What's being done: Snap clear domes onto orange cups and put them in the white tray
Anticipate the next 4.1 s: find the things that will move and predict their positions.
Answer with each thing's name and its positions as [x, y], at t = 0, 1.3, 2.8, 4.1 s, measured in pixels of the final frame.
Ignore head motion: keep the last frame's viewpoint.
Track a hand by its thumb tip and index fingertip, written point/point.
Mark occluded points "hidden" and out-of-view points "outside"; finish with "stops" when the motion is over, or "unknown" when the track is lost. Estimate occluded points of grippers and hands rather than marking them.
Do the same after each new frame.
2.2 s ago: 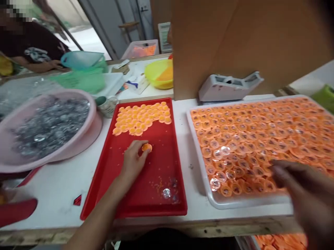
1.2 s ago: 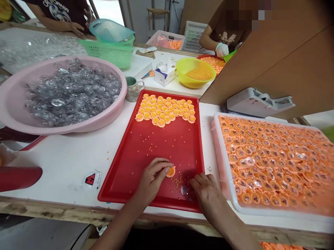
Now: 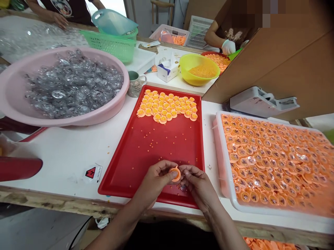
orange plastic cup: [175, 174] [177, 166] [185, 169] [187, 169]
left hand: [181, 171]/[179, 169] [177, 164]/[178, 158] [186, 174]/[189, 167] [187, 173]/[185, 163]
right hand: [185, 170]/[181, 170] [192, 173]/[193, 172] [188, 174]/[190, 174] [192, 174]/[192, 165]

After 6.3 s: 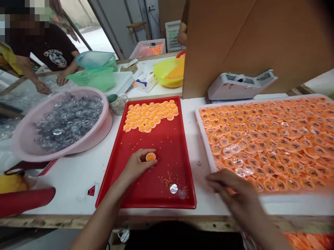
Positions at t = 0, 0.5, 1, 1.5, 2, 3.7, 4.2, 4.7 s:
orange plastic cup: [151, 158] [134, 174] [141, 171] [149, 174] [154, 177] outside outside hidden
orange plastic cup: [170, 117] [170, 117] [170, 117] [170, 117] [170, 117] hidden hidden [167, 129]
clear plastic dome: [174, 188] [170, 185] [167, 182] [159, 181] [160, 175] outside outside hidden
left hand: [159, 159]/[156, 151] [131, 166]/[142, 165] [144, 166]/[149, 161] [152, 169]/[159, 167] [160, 179]/[162, 172] unknown

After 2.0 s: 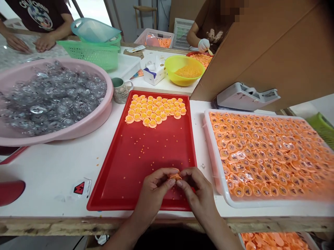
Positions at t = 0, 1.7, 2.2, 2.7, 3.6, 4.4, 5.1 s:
orange plastic cup: [176, 177] outside outside hidden hidden hidden hidden
orange plastic cup: [177, 115] hidden hidden [171, 127] [163, 174] [173, 178] [177, 180]
clear plastic dome: [176, 175] outside outside hidden hidden hidden hidden
clear plastic dome: hidden hidden hidden hidden [178, 184] [174, 174] [178, 176]
right hand: [180, 179]/[181, 178] outside/[322, 176] outside unknown

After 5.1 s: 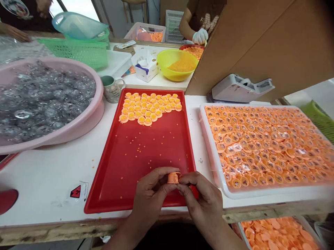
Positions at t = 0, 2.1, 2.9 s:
orange plastic cup: [148, 122] [157, 139] [162, 178]
clear plastic dome: hidden [187, 190] [173, 185]
left hand: [175, 182]/[177, 173] [162, 142]/[159, 139] [166, 180]/[167, 173]
right hand: [183, 183]/[179, 185] [265, 180]/[258, 174] [176, 181]/[172, 181]

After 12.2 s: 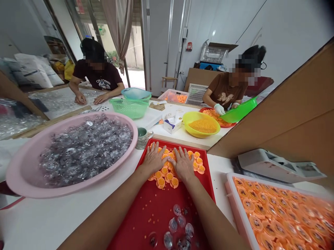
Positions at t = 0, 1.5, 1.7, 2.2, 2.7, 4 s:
bunch of orange plastic cups: [171, 167] [168, 175] [167, 180] [166, 193] [168, 187] [168, 187]
left hand: [168, 157]/[165, 147] [163, 157]/[162, 156] [161, 163]/[162, 160] [160, 175]/[163, 167] [167, 220]/[172, 221] [160, 247]/[157, 247]
right hand: [170, 157]/[175, 149] [168, 163]/[169, 158] [168, 168]/[169, 162] [172, 180]/[172, 168] [185, 231]/[177, 225] outside

